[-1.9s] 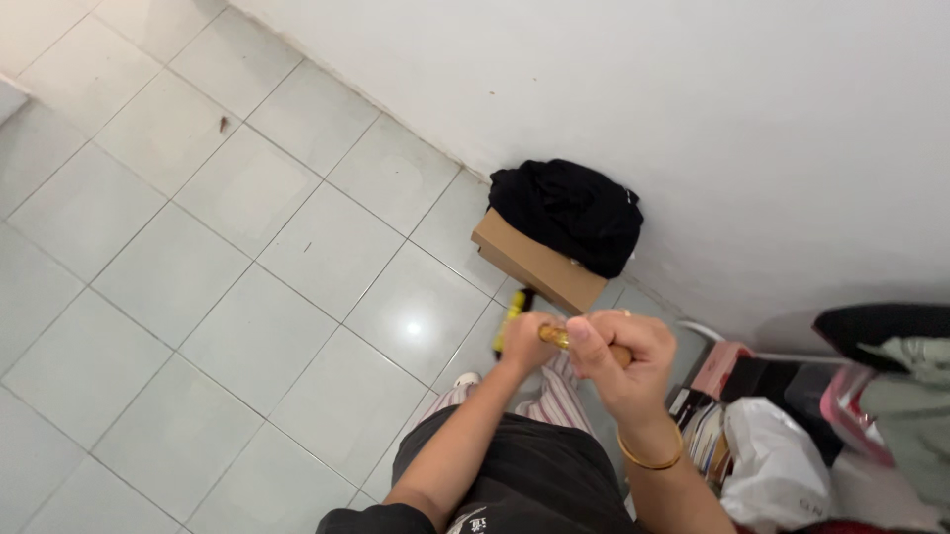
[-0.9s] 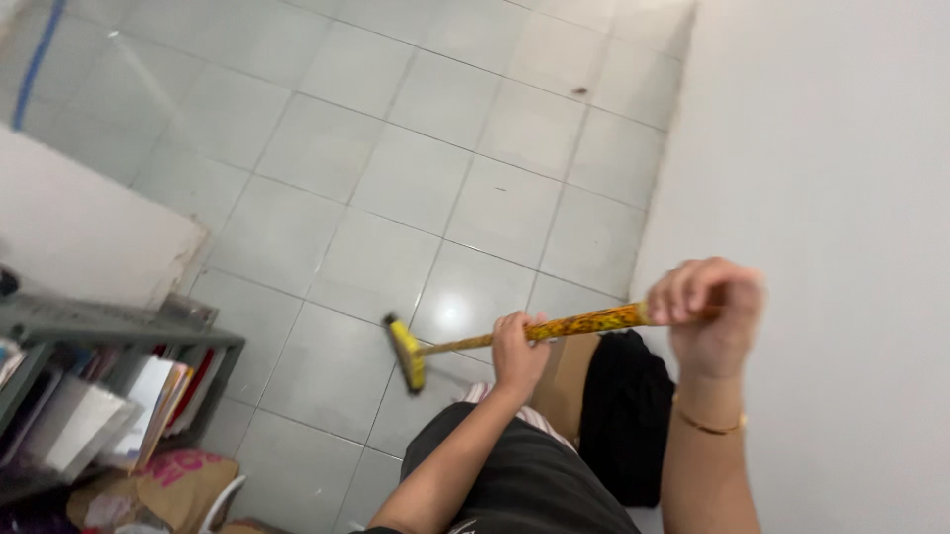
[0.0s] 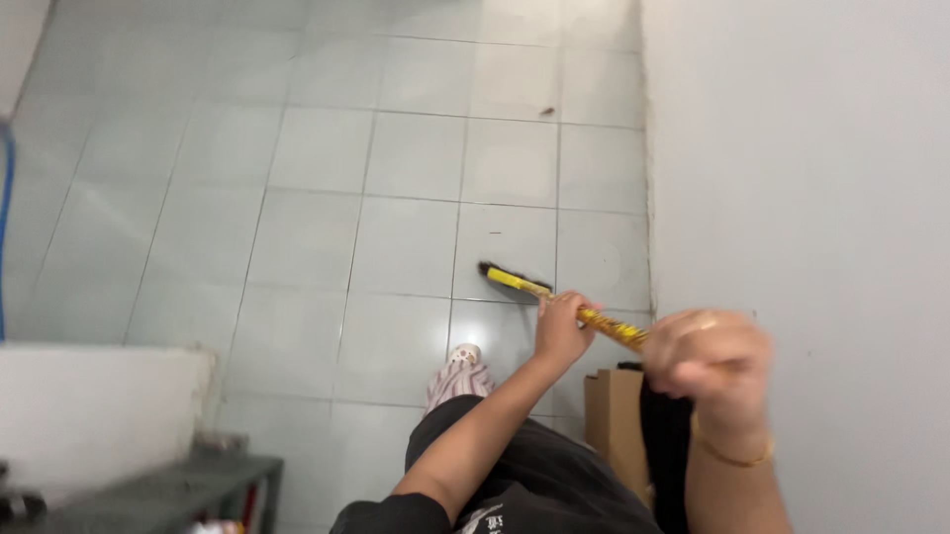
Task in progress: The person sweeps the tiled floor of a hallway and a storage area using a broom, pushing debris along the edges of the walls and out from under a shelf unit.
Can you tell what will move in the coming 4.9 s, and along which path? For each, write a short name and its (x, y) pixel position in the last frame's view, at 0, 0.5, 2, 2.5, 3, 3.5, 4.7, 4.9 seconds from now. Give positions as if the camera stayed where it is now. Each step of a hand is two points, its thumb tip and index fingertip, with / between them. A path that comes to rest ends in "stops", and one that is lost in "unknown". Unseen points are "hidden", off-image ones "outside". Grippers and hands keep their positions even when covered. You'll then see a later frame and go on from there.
yellow broom with patterned handle: (572, 307) (569, 327) (680, 287) (695, 294) (740, 324) (727, 265) (765, 280) (763, 311)
left hand: (597, 315)/(588, 315) (578, 361)/(581, 356) (682, 331)/(666, 332) (692, 318)/(675, 321) (728, 356)/(711, 358) (723, 292)/(705, 297) (748, 325)/(739, 322) (729, 348)/(725, 347)
right hand: (680, 365)/(694, 387) (564, 264)/(575, 294) (873, 260)/(836, 299) (841, 306)/(816, 345) (900, 269)/(887, 308) (912, 273)/(880, 314) outside (893, 220)/(872, 256)

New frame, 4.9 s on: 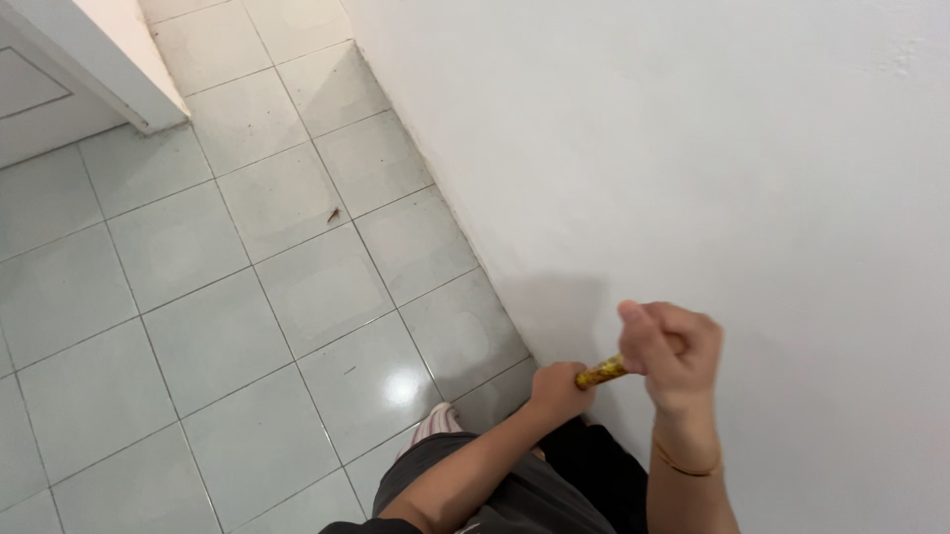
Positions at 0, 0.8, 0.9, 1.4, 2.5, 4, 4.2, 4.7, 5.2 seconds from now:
yellow broom with patterned handle: (594, 375) (566, 348) (577, 360) (511, 327) outside (396, 506) (392, 478) (376, 466) (388, 501)
left hand: (590, 383)/(587, 382) (577, 348)/(571, 347) (585, 362)/(581, 361) (527, 322)/(520, 325) (387, 441)/(375, 458) (404, 442)/(389, 438) (402, 422)/(386, 416) (378, 390)/(354, 396) (391, 447)/(379, 443)
right hand: (640, 306)/(644, 353) (702, 324)/(691, 371) (671, 301)/(662, 343) (594, 324)/(597, 366) (373, 509)/(415, 450) (328, 508)/(384, 464) (369, 528)/(408, 487) outside/(443, 516) (322, 479)/(373, 438)

